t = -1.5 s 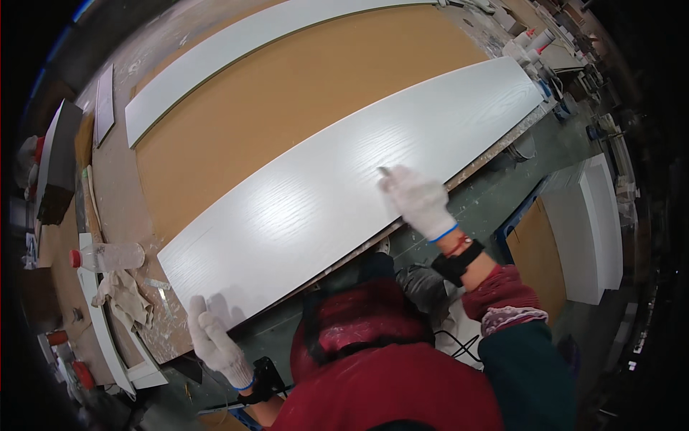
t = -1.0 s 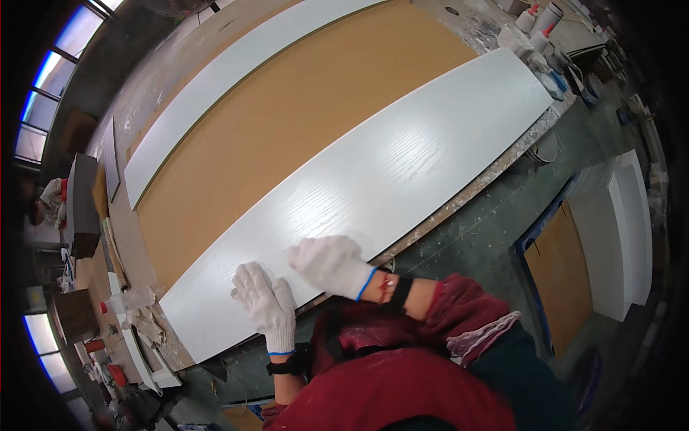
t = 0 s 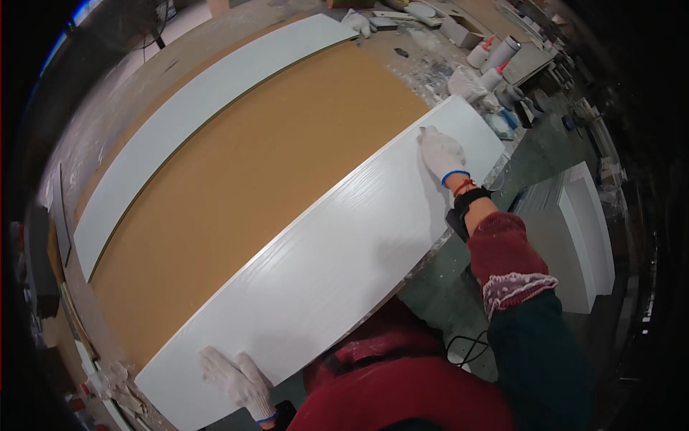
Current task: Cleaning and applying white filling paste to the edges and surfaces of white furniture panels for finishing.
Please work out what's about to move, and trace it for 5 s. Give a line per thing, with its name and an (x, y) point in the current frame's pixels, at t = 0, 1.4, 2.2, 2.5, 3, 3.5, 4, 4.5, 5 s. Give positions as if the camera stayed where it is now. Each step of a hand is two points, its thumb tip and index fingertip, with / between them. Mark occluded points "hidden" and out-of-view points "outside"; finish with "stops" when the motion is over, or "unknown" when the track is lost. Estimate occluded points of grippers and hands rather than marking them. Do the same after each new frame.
wide white wood-grain panel: (334, 259) (365, 224) (346, 232) stops
small metal scraper blade: (423, 130) hidden (461, 146) (455, 157) (448, 171) (453, 162) (447, 141) (441, 121) hidden
left hand: (240, 360)/(207, 352) (337, 304)/(295, 299) (417, 244)/(402, 203) (410, 245)/(402, 206) (421, 249)/(393, 213) (425, 247)/(395, 208) (439, 225)/(403, 209) (432, 234)/(398, 208) (396, 265)/(365, 264)
right hand: (409, 142)/(416, 143) (442, 98)/(444, 97) (467, 164)/(469, 163) (466, 167)/(465, 164) (461, 179)/(462, 178) (462, 163)/(466, 165) (441, 119)/(442, 121) (450, 125)/(454, 125) (444, 245)/(442, 245)

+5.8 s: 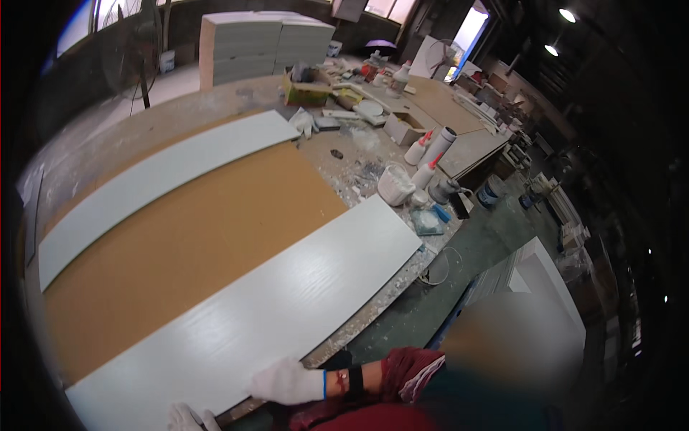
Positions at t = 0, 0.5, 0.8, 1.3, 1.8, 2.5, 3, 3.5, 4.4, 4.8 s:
wide white wood-grain panel: (264, 318) (264, 318) (264, 318) (264, 318) (264, 318) (264, 318) (264, 318) (264, 318) (264, 318) (273, 329)
small metal scraper blade: hidden (397, 237) (392, 229) (403, 225) (298, 305) (270, 289) (418, 233) (398, 217) hidden hidden
left hand: (208, 416)/(178, 407) (163, 406)/(139, 396) unknown
right hand: (268, 384)/(262, 380) (394, 243)/(399, 246) (391, 235)/(396, 237) (405, 227)/(411, 229) (318, 293)/(321, 291) (284, 308)/(289, 303) (417, 235)/(424, 241) (397, 224)/(402, 226) (434, 236)/(438, 240) (350, 217)/(355, 217)

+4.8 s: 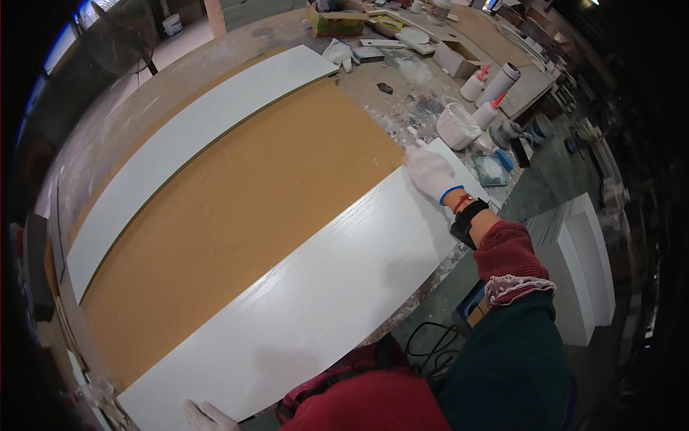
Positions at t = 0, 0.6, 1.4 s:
wide white wood-grain panel: (323, 296) (266, 347) (206, 388)
left hand: (204, 405)/(192, 406) (205, 404)/(192, 401) (187, 419)/(171, 413)
right hand: (406, 164)/(411, 162) (368, 187)/(375, 184) (265, 258)/(278, 254)

